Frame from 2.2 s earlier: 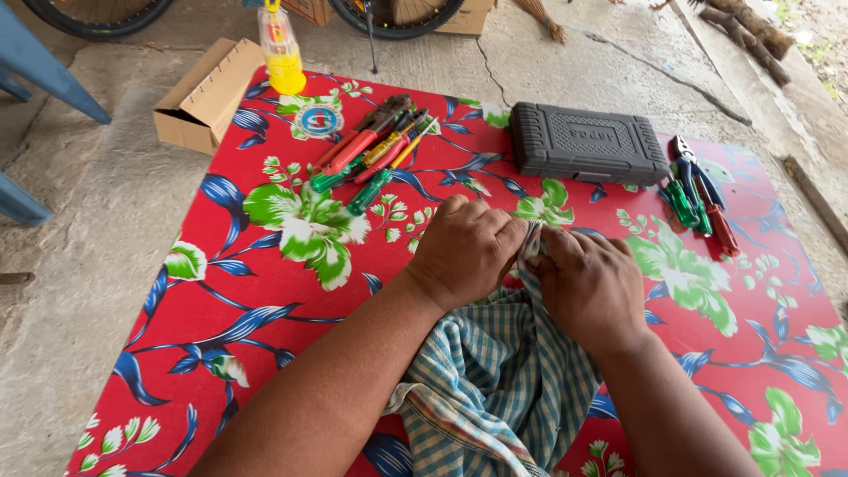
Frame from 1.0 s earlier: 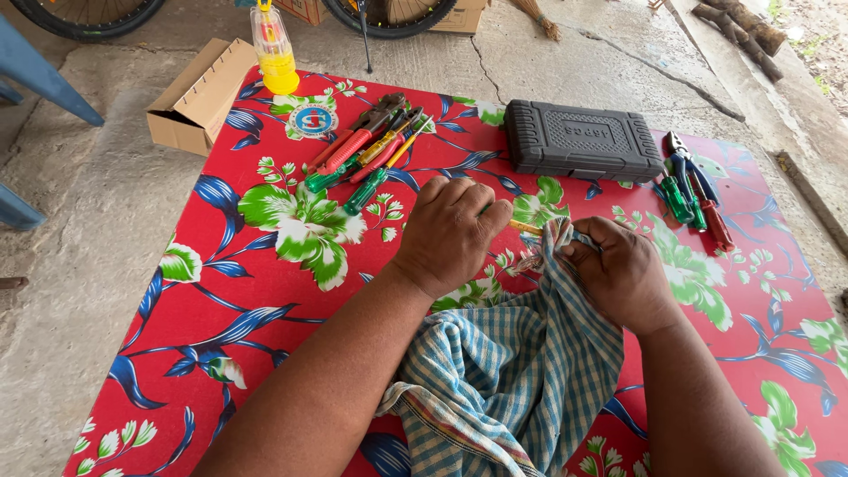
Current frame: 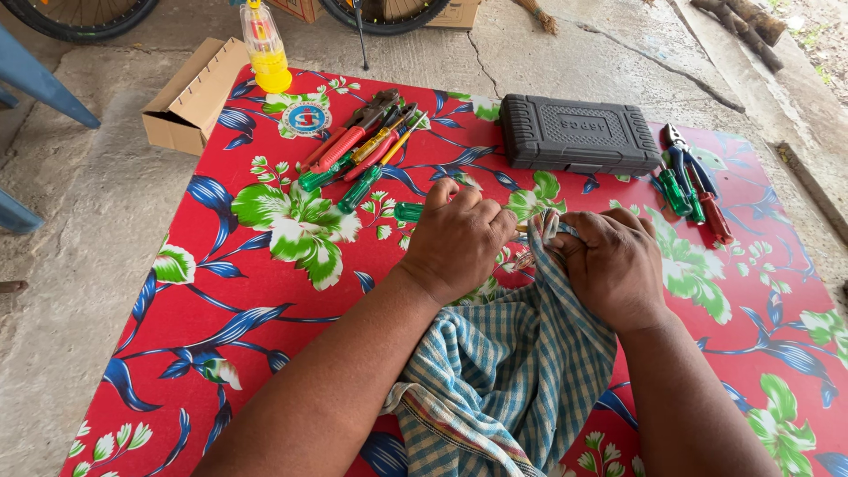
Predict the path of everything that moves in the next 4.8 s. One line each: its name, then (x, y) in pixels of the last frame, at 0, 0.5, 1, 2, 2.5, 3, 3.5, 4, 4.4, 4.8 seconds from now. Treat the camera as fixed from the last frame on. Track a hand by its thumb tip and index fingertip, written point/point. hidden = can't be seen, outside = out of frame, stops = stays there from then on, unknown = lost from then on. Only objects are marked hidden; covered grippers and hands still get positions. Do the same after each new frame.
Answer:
blue and white checked cloth: (506, 371) (506, 368) (508, 349) (506, 378) (507, 370) stops
green-handled screwdriver with yellow shaft: (493, 224) (498, 222) (517, 192) (496, 207) (491, 197) (498, 210) (497, 213) (492, 211) (503, 205) (485, 202)
left hand: (503, 226)/(500, 224) (503, 226)/(500, 221) (516, 197)/(514, 183) (507, 215)/(506, 223) (491, 195)/(503, 186) (525, 222)/(507, 228) (530, 224)/(527, 220) (524, 225)/(512, 230) (530, 230)/(515, 238) (518, 214)/(517, 216)
right hand: (554, 240)/(566, 224) (564, 237)/(577, 221) (606, 213)/(587, 212) (523, 262)/(540, 265) (557, 235)/(551, 205) (515, 254)/(522, 241) (516, 257)/(528, 236) (529, 255)/(529, 245) (522, 250)/(529, 242) (523, 253)/(525, 232)

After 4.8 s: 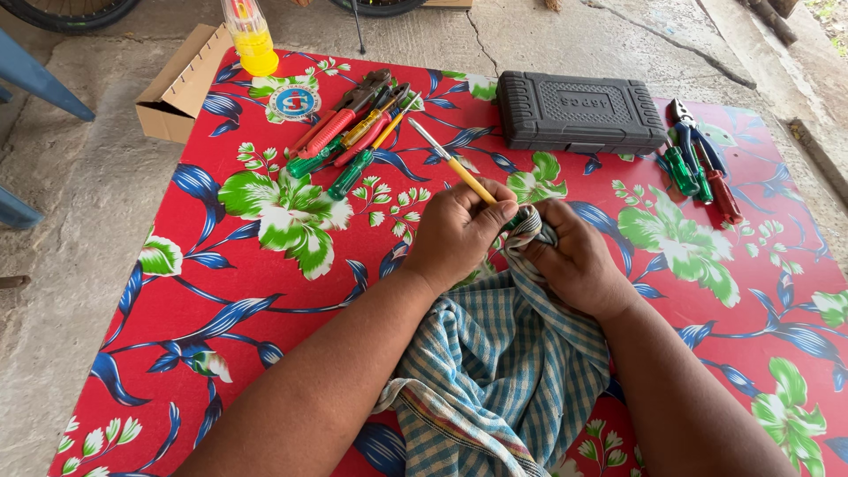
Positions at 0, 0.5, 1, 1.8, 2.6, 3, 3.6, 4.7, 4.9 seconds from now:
green-handled screwdriver with yellow shaft: (480, 189) (489, 200) (471, 192) (470, 174) (455, 164) (457, 169) (479, 191) (469, 214) (480, 197)
left hand: (513, 201)/(513, 202) (528, 219)/(529, 210) (517, 211)/(514, 203) (501, 202)/(507, 177) (488, 185)/(486, 169) (490, 189)/(487, 169) (517, 222)/(525, 196) (524, 207)/(494, 237) (523, 216)/(512, 216)
right hand: (520, 241)/(522, 219) (543, 221)/(543, 217) (551, 213)/(542, 211) (544, 221)/(539, 216) (604, 180)/(576, 173) (595, 191)/(578, 187) (551, 213)/(539, 217) (518, 247)/(541, 236) (528, 230)/(539, 227)

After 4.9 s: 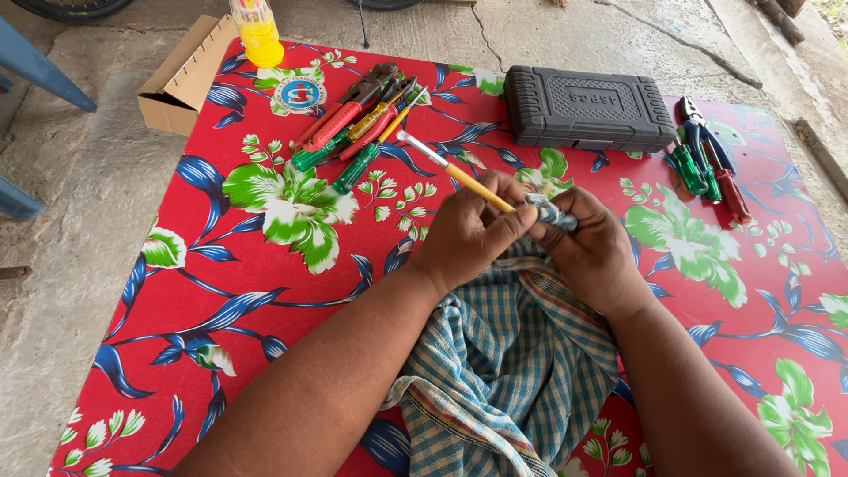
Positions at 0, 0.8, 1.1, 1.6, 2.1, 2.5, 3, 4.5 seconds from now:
blue and white checked cloth: (506, 360) (503, 361) (503, 359) (504, 361) (507, 357) (505, 348) (505, 356) (504, 341)
green-handled screwdriver with yellow shaft: (485, 193) (470, 187) (478, 178) (465, 175) (471, 166) (463, 159) (425, 154) (808, 126)
left hand: (528, 213)/(517, 213) (521, 204)/(492, 220) (527, 215)/(529, 195) (521, 193)/(491, 218) (509, 196)/(513, 172) (499, 187)/(506, 168) (466, 159)/(462, 161) (532, 244)/(522, 215)
right hand: (533, 227)/(544, 224) (516, 255)/(529, 224) (536, 224)/(530, 209) (527, 243)/(528, 218) (548, 216)/(555, 215) (615, 186)/(588, 183) (548, 226)/(545, 214) (787, 184)/(782, 181)

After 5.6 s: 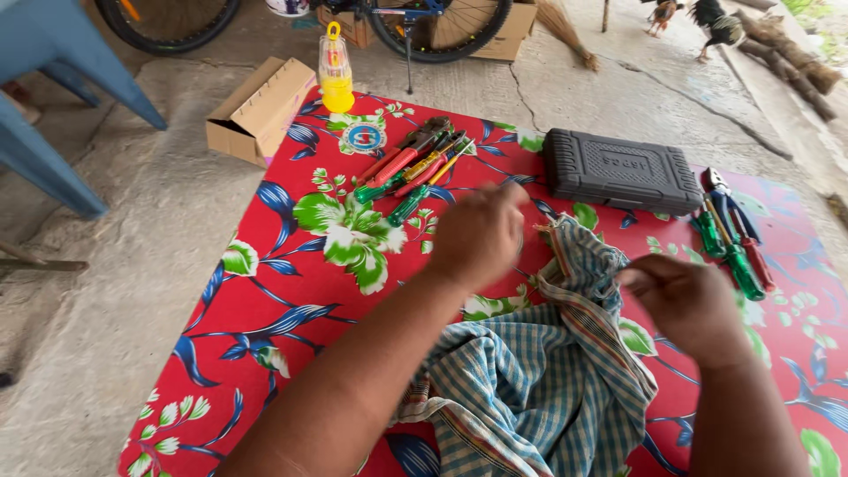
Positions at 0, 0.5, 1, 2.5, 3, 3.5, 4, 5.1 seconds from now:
blue and white checked cloth: (530, 368) (524, 373) (540, 373) (532, 385) (530, 383) (532, 384) (536, 379) (532, 385)
green-handled screwdriver with yellow shaft: (433, 180) (448, 179) (589, 214) (638, 250) (639, 245) (633, 241) (587, 246) (614, 244)
left hand: (516, 208)/(517, 200) (435, 197)/(423, 188) (547, 242)/(543, 219) (559, 266)/(565, 248) (561, 261)/(558, 253) (561, 269)/(561, 247) (545, 255)/(547, 232) (564, 265)/(560, 246)
right hand: (625, 280)/(631, 273) (596, 285)/(600, 283) (661, 240)/(634, 232) (589, 261)/(577, 261) (595, 261)/(579, 268) (609, 253)/(590, 254) (631, 247)/(624, 250) (602, 272)/(581, 259)

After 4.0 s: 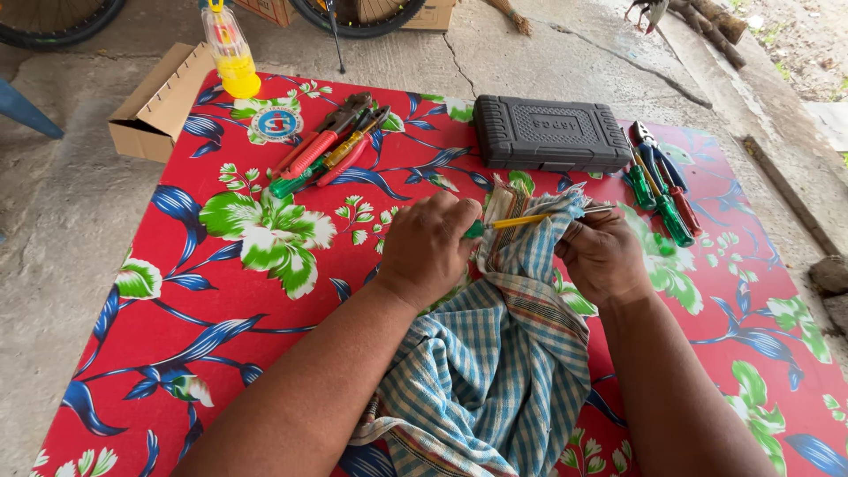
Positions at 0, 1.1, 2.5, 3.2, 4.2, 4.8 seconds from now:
blue and white checked cloth: (484, 360) (480, 367) (468, 378) (466, 383) (480, 380) (480, 380)
green-handled screwdriver with yellow shaft: (506, 223) (534, 216) (487, 213) (462, 202) (442, 187) (429, 183)
left hand: (475, 235)/(473, 212) (495, 243)/(490, 224) (493, 222)/(496, 217) (479, 211)/(461, 213) (449, 187)/(458, 194) (436, 182)/(444, 184)
right hand: (559, 215)/(554, 219) (534, 245)/(512, 234) (507, 249)/(488, 238) (489, 252)/(480, 221) (507, 247)/(494, 223) (503, 245)/(488, 230)

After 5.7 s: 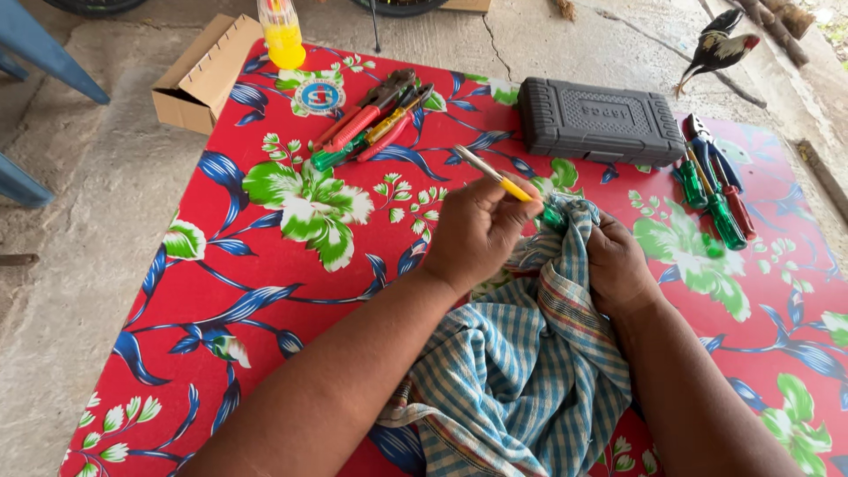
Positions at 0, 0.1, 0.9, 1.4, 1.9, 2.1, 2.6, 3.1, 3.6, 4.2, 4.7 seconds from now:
green-handled screwdriver with yellow shaft: (522, 195) (517, 193) (491, 179) (511, 190) (521, 194) (517, 196) (514, 201) (498, 204) (486, 197) (510, 197) (536, 196)
left hand: (537, 204)/(535, 197) (534, 200)/(531, 193) (519, 189)/(524, 188) (546, 225)/(553, 206) (557, 223)/(525, 215) (555, 221)/(523, 221) (545, 232)/(549, 215) (543, 225)/(528, 215) (535, 219)/(524, 209) (544, 227)/(529, 215) (550, 234)/(543, 209)
right hand: (574, 217)/(552, 215) (571, 216)/(550, 216) (556, 227)/(543, 215) (567, 244)/(561, 235) (533, 241)/(535, 226) (538, 244)/(536, 236) (557, 248)/(550, 238) (590, 206)/(568, 211) (569, 220)/(553, 229) (553, 247)/(554, 255) (541, 274)/(532, 251)

